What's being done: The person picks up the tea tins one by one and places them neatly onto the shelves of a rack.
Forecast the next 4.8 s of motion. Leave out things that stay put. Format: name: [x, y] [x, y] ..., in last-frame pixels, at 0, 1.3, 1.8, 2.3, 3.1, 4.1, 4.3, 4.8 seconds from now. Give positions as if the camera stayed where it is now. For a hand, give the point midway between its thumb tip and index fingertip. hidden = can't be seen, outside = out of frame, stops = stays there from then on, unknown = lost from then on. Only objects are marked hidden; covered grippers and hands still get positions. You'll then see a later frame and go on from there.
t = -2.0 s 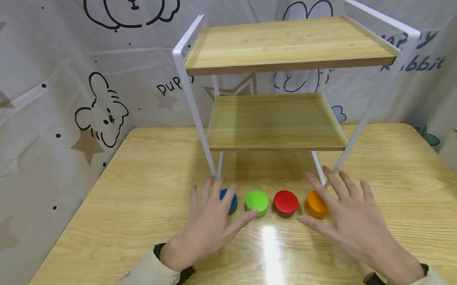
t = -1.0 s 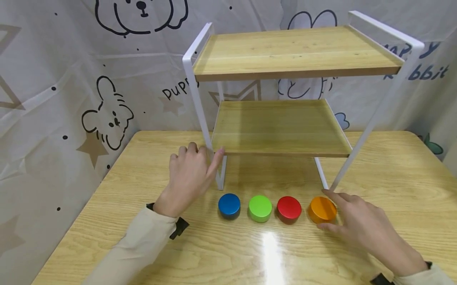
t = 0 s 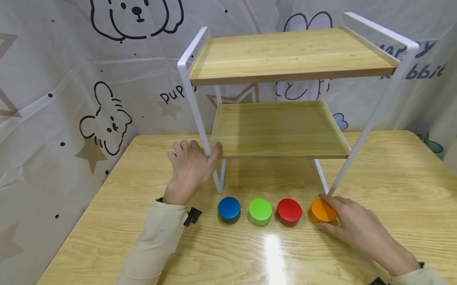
orange round tea tin: [323, 211] [316, 193] [299, 185] [288, 183] [271, 175] [237, 152] [236, 145] [234, 138]
right hand: [315, 209] [312, 192] [295, 184] [286, 182] [266, 174] [234, 156] [233, 149] [230, 142]

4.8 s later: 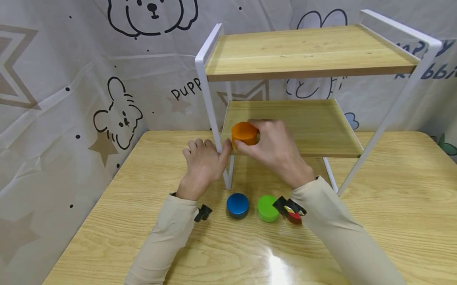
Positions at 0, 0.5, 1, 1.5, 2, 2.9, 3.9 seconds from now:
right hand: [241, 139] [240, 140] [241, 140] [256, 145] [270, 166] [286, 196] [291, 205]

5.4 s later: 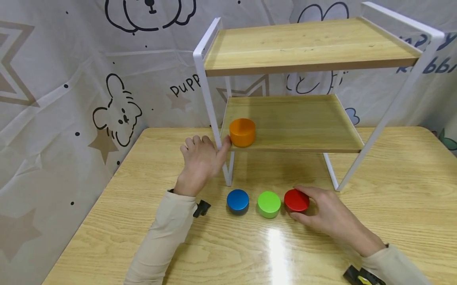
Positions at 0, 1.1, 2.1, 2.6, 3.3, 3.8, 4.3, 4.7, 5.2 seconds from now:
red round tea tin: [296, 202] [299, 196] [295, 189] [285, 177] [284, 165] [282, 156] [279, 143] [280, 135] [277, 132]
right hand: [290, 200] [293, 195] [288, 189] [280, 176] [278, 165] [275, 157] [272, 144] [273, 136] [271, 131]

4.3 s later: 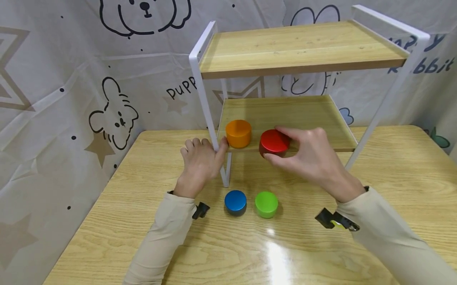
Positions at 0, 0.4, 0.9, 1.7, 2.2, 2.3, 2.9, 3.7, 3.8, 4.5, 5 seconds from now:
red round tea tin: [274, 143] [275, 136] [272, 132] stops
right hand: [268, 145] [269, 136] [267, 132] [265, 128] [271, 129] [272, 130] [289, 139] [294, 159] [294, 160] [283, 178] [274, 189]

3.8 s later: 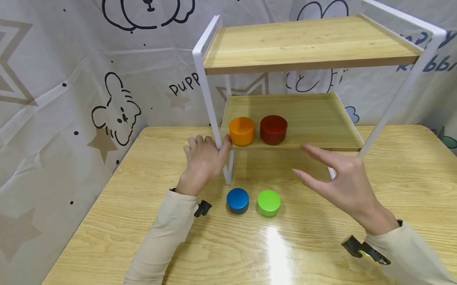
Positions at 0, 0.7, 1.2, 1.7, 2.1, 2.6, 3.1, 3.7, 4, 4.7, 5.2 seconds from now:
green round tea tin: [268, 203] [268, 203] [268, 203] [268, 203] [268, 203] [268, 203] [268, 202] [268, 202] [269, 202] [275, 196] [281, 189]
right hand: [298, 159] [286, 177] [277, 188] [270, 195] [266, 200] [264, 199] [265, 200] [264, 200] [265, 199] [270, 192] [277, 185]

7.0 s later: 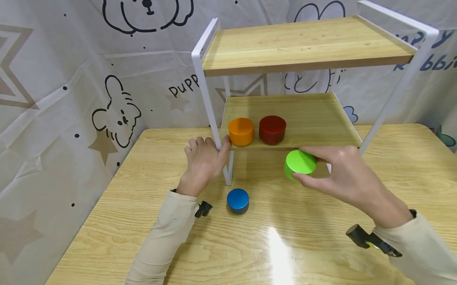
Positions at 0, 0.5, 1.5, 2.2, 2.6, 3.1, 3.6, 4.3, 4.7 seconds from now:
green round tea tin: [300, 165] [305, 152] [308, 132] [306, 130] stops
right hand: [295, 163] [300, 150] [302, 130] [298, 127] [303, 127] [305, 130] [295, 139] [244, 189] [237, 196]

